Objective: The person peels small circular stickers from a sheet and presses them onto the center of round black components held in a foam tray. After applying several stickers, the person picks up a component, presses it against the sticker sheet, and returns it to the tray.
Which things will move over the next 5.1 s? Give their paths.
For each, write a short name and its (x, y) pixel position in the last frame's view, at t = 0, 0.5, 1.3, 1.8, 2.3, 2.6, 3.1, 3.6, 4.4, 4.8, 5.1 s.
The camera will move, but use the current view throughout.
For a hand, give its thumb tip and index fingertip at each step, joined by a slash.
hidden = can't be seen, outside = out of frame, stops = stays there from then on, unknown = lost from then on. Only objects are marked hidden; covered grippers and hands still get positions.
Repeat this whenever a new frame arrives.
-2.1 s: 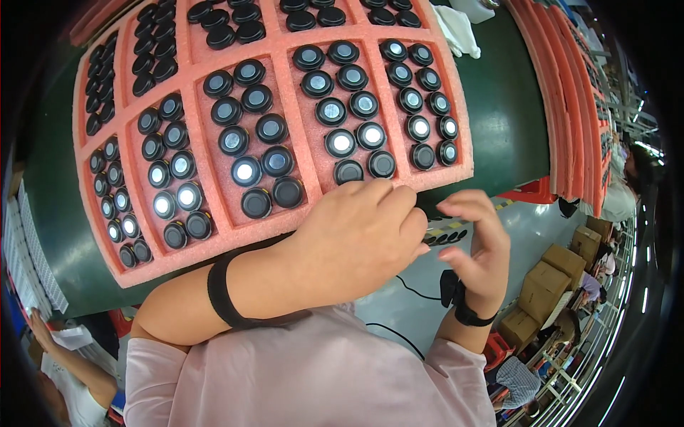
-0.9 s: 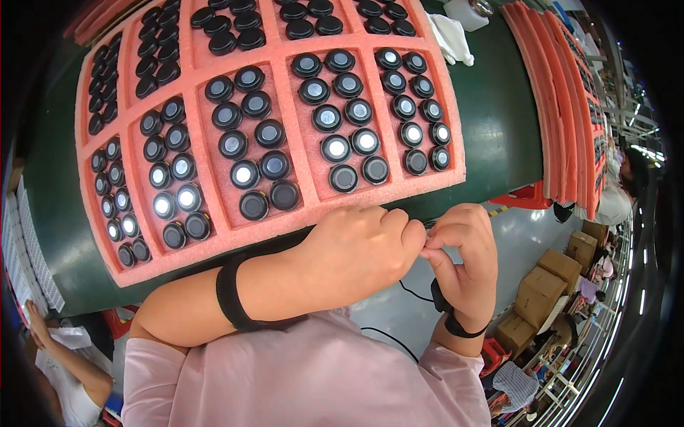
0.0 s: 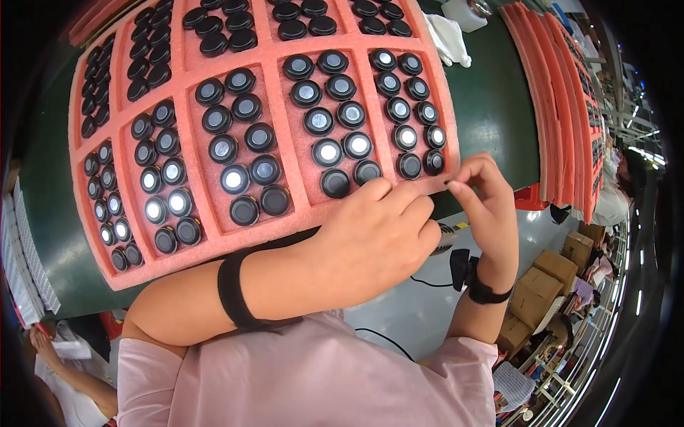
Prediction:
clear sheet of black round stickers: (444, 237) (442, 235) (441, 234) (452, 239) (364, 294) (208, 312) (158, 314) (154, 298) (154, 291) (141, 288) (150, 290)
left hand: (405, 252)/(403, 237) (411, 230)/(408, 219) (413, 227)/(409, 216) (417, 247)/(419, 230) (336, 312)/(316, 296) (213, 333)/(187, 318) (168, 319)/(137, 301) (166, 302)/(141, 290) (164, 304)/(141, 280) (147, 300)/(127, 272) (154, 305)/(140, 280)
right hand: (450, 184)/(459, 182) (446, 162)/(448, 163) (445, 160)/(448, 160) (473, 185)/(475, 178) (371, 308)/(380, 272) (245, 318)/(215, 293) (165, 308)/(137, 292) (160, 300)/(140, 294) (163, 290)/(144, 288) (131, 259)/(115, 252) (131, 216)/(123, 212)

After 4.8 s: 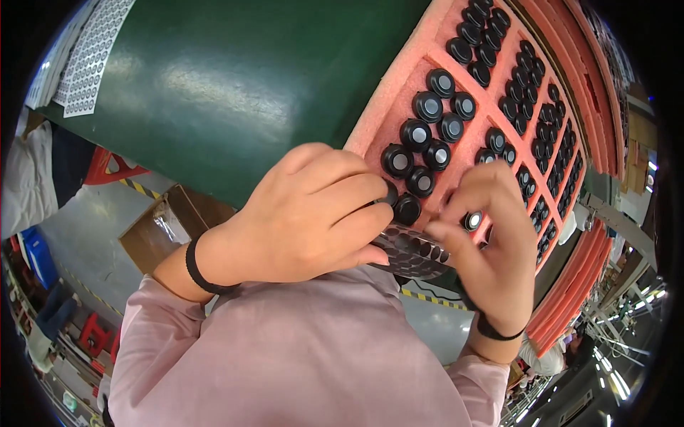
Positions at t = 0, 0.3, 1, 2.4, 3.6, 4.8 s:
clear sheet of black round stickers: (409, 253) (405, 257) (409, 256) (405, 264) (422, 273) (433, 276)
left hand: (383, 261)/(376, 211) (378, 266)/(354, 220) (366, 263)/(355, 225) (381, 280)/(372, 252) (382, 274)/(385, 240) (393, 286)/(383, 246)
right hand: (434, 226)/(449, 216) (421, 169)/(427, 162) (419, 164)/(425, 159) (395, 279)/(416, 266) (436, 189)/(442, 183) (425, 296)/(446, 239)

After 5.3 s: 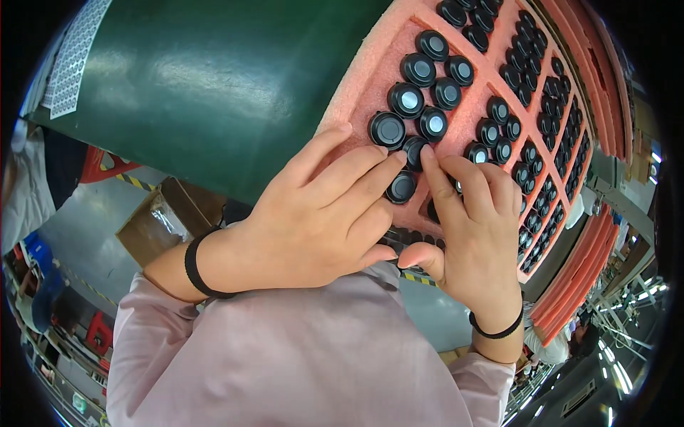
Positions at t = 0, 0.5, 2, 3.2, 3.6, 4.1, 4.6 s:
clear sheet of black round stickers: (409, 241) (413, 260) (428, 270) (446, 268) stops
left hand: (389, 254)/(365, 206) (388, 249)/(360, 209) (400, 273)/(413, 249) (411, 267)/(418, 233) (408, 267)/(412, 232) unknown
right hand: (385, 256)/(432, 156) (389, 243)/(419, 160) (428, 274)/(446, 269) (475, 215)/(487, 205) (468, 178)/(475, 173) stops

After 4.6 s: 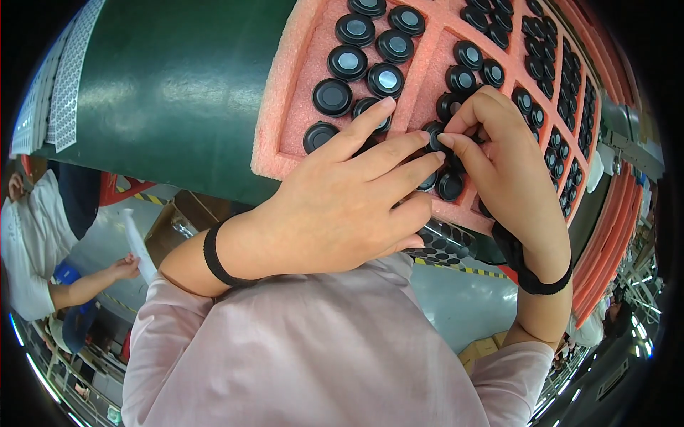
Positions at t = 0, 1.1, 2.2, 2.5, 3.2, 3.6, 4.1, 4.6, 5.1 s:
clear sheet of black round stickers: (440, 243) (445, 242) (444, 232) (447, 233) (459, 252) (460, 250) stops
left hand: (399, 245)/(401, 207) (411, 253)/(411, 226) (412, 238)/(412, 205) (421, 243)/(419, 205) (417, 250)/(426, 219) (417, 245)/(427, 216) (420, 246)/(428, 216) (423, 246)/(428, 218) (425, 259)/(429, 233)
right hand: (455, 136)/(461, 131) (449, 253)/(468, 244) (465, 249)/(484, 238) (463, 241)/(485, 226) (481, 165)/(490, 160) (476, 159)/(483, 155) (473, 158)/(482, 154) (494, 170)/(505, 164) (474, 262)/(490, 252)

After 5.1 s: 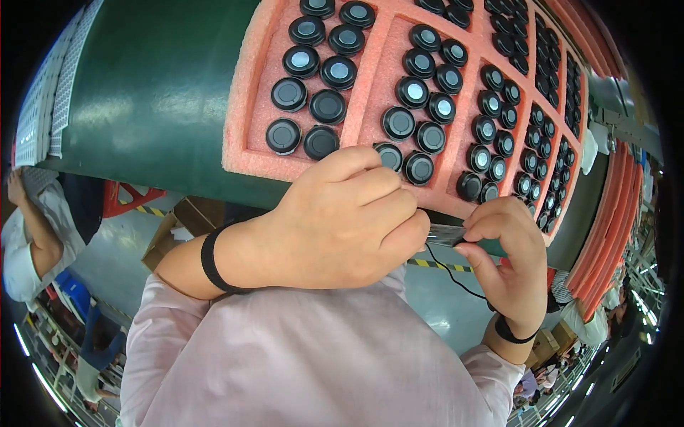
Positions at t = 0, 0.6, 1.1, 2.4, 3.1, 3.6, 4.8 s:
clear sheet of black round stickers: (444, 234) (442, 230) (465, 251) (468, 252) (481, 237) (474, 236) (492, 250)
left hand: (403, 248)/(403, 219) (402, 242)/(394, 223) (425, 251)/(436, 222) (448, 233)/(445, 214) (438, 245)/(445, 220) (432, 249)/(442, 222) (459, 242)/(464, 221)
right hand: (458, 250)/(472, 236) (467, 250)/(477, 244) (496, 164)/(501, 162) (494, 153)/(500, 152) (494, 250)/(511, 236) (495, 239)/(510, 236) (498, 173)/(504, 170)

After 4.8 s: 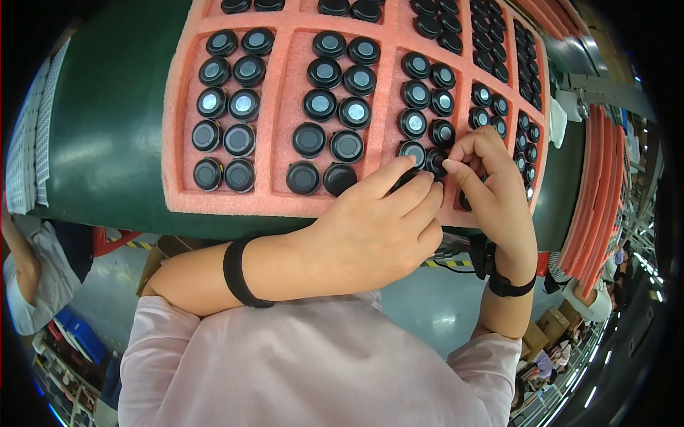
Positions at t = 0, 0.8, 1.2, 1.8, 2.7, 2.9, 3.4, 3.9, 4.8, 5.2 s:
clear sheet of black round stickers: (451, 249) (452, 247) (452, 250) (426, 239) (398, 243) (377, 248) (347, 299) (341, 310) (316, 271) (307, 285)
left hand: (414, 245)/(413, 223) (417, 242)/(414, 223) (414, 248)/(413, 226) (385, 239)/(384, 215) (353, 254)/(357, 224) (335, 271)/(337, 234) (323, 303)/(318, 283) (335, 313)/(332, 298) (322, 278)/(303, 255) (316, 296)/(299, 273)
right hand: (447, 166)/(453, 161) (446, 164)/(455, 160) (460, 163)/(465, 160) (461, 197)/(440, 157) (421, 257)/(436, 227) (404, 267)/(424, 238) (386, 288)/(408, 280) (339, 321)/(344, 335) (320, 279)/(325, 273) (316, 295)/(322, 292)

